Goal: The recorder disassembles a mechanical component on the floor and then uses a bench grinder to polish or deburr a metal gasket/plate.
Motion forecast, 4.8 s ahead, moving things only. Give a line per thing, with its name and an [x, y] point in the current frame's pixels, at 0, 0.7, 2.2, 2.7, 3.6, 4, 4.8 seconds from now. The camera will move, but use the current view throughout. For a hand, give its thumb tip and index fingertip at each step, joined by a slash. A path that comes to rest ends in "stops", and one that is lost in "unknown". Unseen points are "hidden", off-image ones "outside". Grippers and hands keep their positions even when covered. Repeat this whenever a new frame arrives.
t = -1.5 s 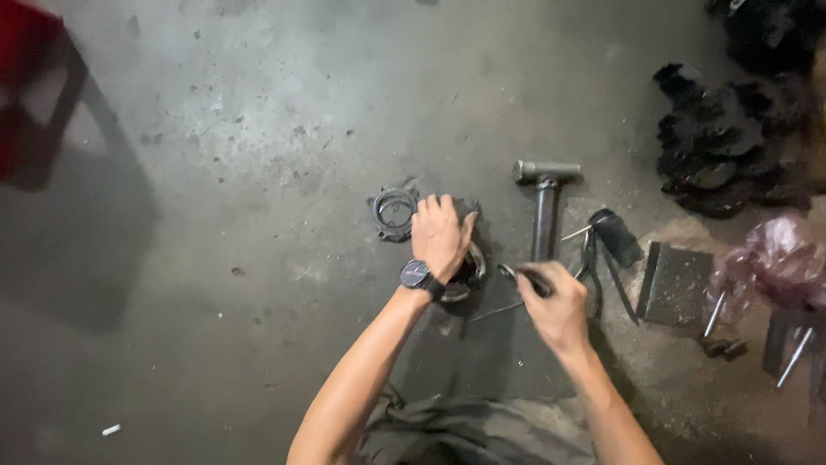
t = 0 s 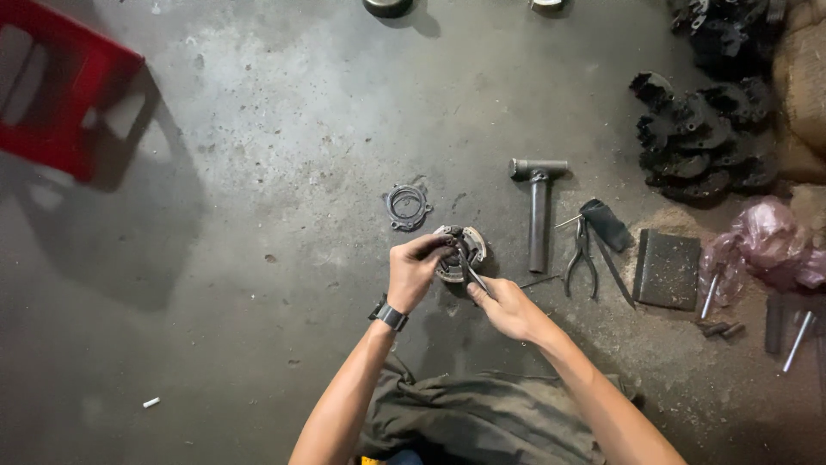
slim metal pliers: [472, 273] [471, 276] [472, 276] [472, 277] [472, 278] [472, 279] [493, 254]
left hand: [447, 250]/[448, 237] [448, 262]/[454, 244] [437, 243]/[437, 231] [447, 254]/[448, 241] [448, 261]/[454, 249] [451, 262]/[457, 249] [469, 286]/[465, 278]
right hand: [470, 288]/[475, 294] [462, 291]/[466, 302] [470, 291]/[478, 307] [469, 292]/[481, 304] [462, 297]/[472, 303] [465, 299]/[460, 295] [483, 274]/[478, 272]

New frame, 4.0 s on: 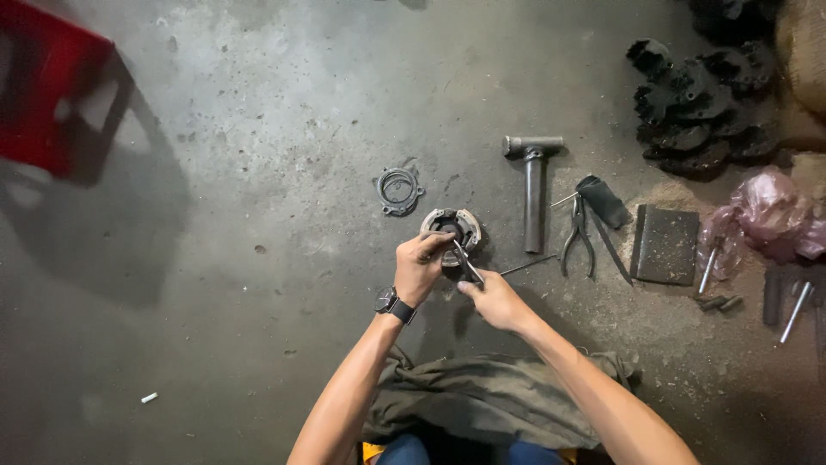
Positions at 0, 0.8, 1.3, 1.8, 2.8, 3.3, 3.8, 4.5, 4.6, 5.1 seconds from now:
round three-shoe clutch assembly: [452, 236] [450, 238] [449, 247] [447, 236] [447, 231] [447, 233] [448, 235] [466, 240] stops
slim metal pliers: [467, 264] [488, 237] [480, 225] [511, 239] [485, 223] [468, 220] [584, 226] stops
thin metal hook rod: [528, 264] [528, 264] [528, 264] [528, 264] [528, 264] [528, 264] [528, 264] [499, 247] [494, 247] [472, 247]
left hand: [445, 248]/[451, 234] [464, 271]/[460, 263] [429, 288]/[429, 283] [434, 249]/[429, 240] [458, 251]/[455, 237] [447, 259]/[446, 238] [452, 268]/[428, 215] [465, 271]/[448, 208] [474, 275]/[452, 210] [446, 254]/[431, 221]
right hand: [461, 285]/[456, 280] [479, 258]/[474, 256] [477, 237]/[485, 227] [514, 252]/[516, 235] [470, 217]/[473, 216] [456, 220]/[469, 219] [546, 248]/[544, 243] [516, 255]/[520, 244] [509, 252]/[518, 247] [500, 248]/[504, 248]

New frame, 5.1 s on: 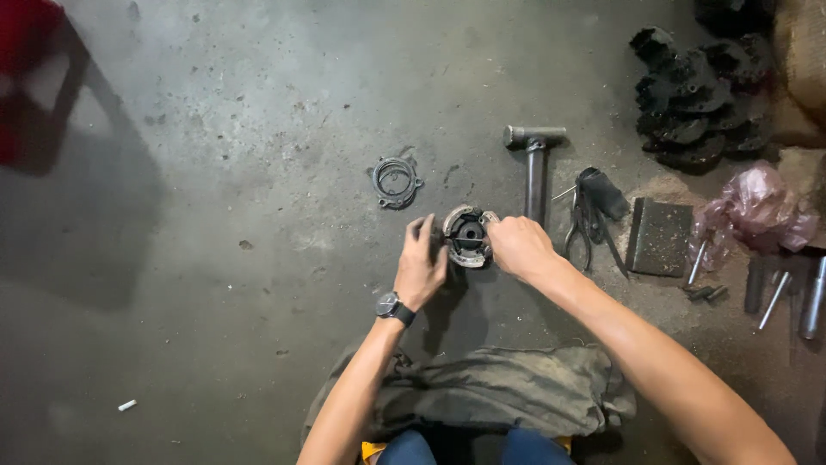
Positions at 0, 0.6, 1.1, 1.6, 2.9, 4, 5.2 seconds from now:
thin metal hook rod: [470, 240] [469, 252] [464, 251] [465, 243] [522, 204] [472, 255] [468, 249]
left hand: [444, 248]/[430, 214] [452, 246]/[441, 208] [452, 243]/[444, 209] [451, 239]/[443, 214] [471, 270]/[491, 210] [458, 255]/[442, 220] [453, 246]/[442, 231]
right hand: [499, 242]/[502, 241] [485, 258]/[487, 254] [476, 261]/[475, 264] [483, 255]/[485, 255] [547, 210]/[553, 210] [492, 265]/[494, 261] [490, 266]/[488, 265]

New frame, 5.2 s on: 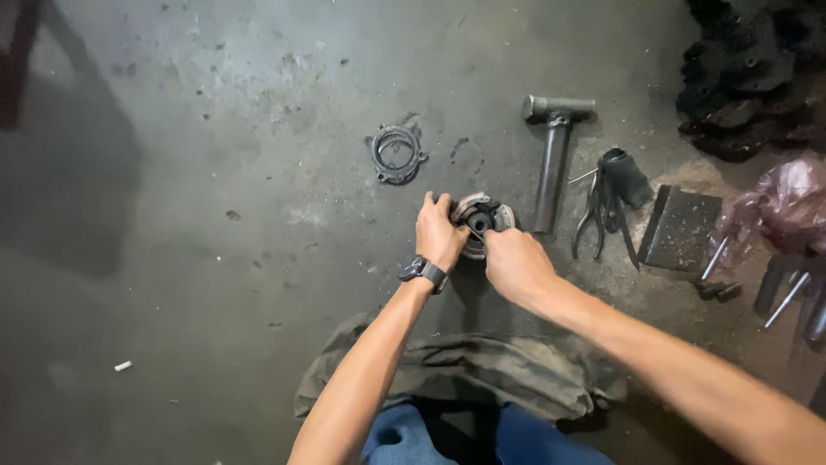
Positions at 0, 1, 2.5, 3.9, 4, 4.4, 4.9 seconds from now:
thin metal hook rod: [476, 234] hidden [478, 237] hidden hidden hidden [574, 226]
left hand: [461, 227]/[450, 210] [480, 258]/[486, 199] [462, 231]/[451, 195] [465, 203]/[462, 197] [466, 217]/[463, 210] [448, 204]/[441, 188] [473, 245]/[433, 195]
right hand: [499, 254]/[497, 252] [551, 225]/[554, 220] [496, 247]/[498, 243] [468, 216]/[472, 209] [479, 209]/[485, 206] [569, 232]/[584, 234] [601, 213]/[618, 209]

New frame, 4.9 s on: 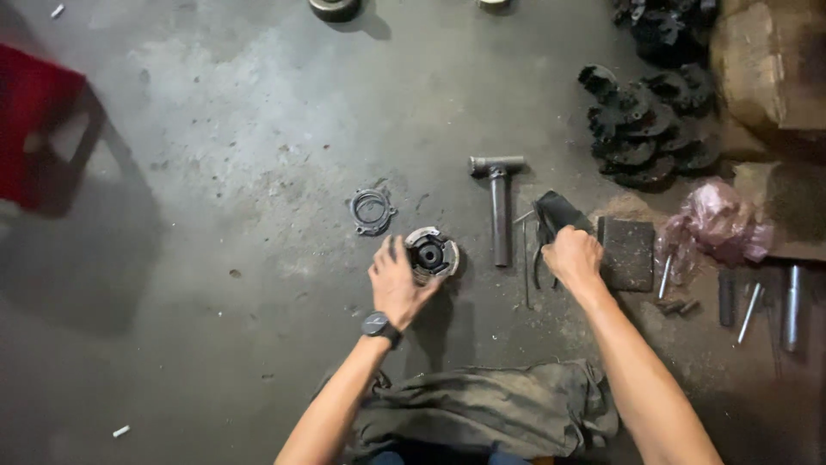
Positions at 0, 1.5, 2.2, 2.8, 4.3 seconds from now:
slim metal pliers: [546, 236] [456, 245] [457, 245] [469, 224] [544, 243]
left hand: [437, 278]/[397, 237] [447, 278]/[413, 228] [444, 276]/[408, 226] [428, 271]/[428, 223] [359, 222]/[340, 219]
right hand: [553, 245]/[567, 241] [439, 231]/[436, 231] [447, 233]/[438, 231] [457, 210]/[451, 209] [495, 239]/[509, 228]

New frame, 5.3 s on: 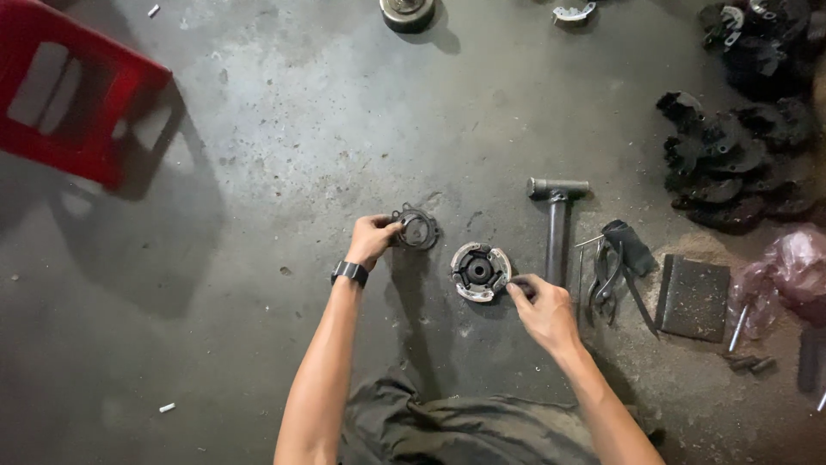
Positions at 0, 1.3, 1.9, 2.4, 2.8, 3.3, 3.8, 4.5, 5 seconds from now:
metal ring plates with lugs: [414, 229] [399, 214] [523, 367] hidden hidden hidden hidden hidden hidden
left hand: [399, 225]/[401, 223] [376, 225]/[383, 217] [429, 356]/[433, 328] unknown
right hand: [511, 287]/[515, 279] [432, 203]/[433, 196] [607, 317]/[587, 318] unknown

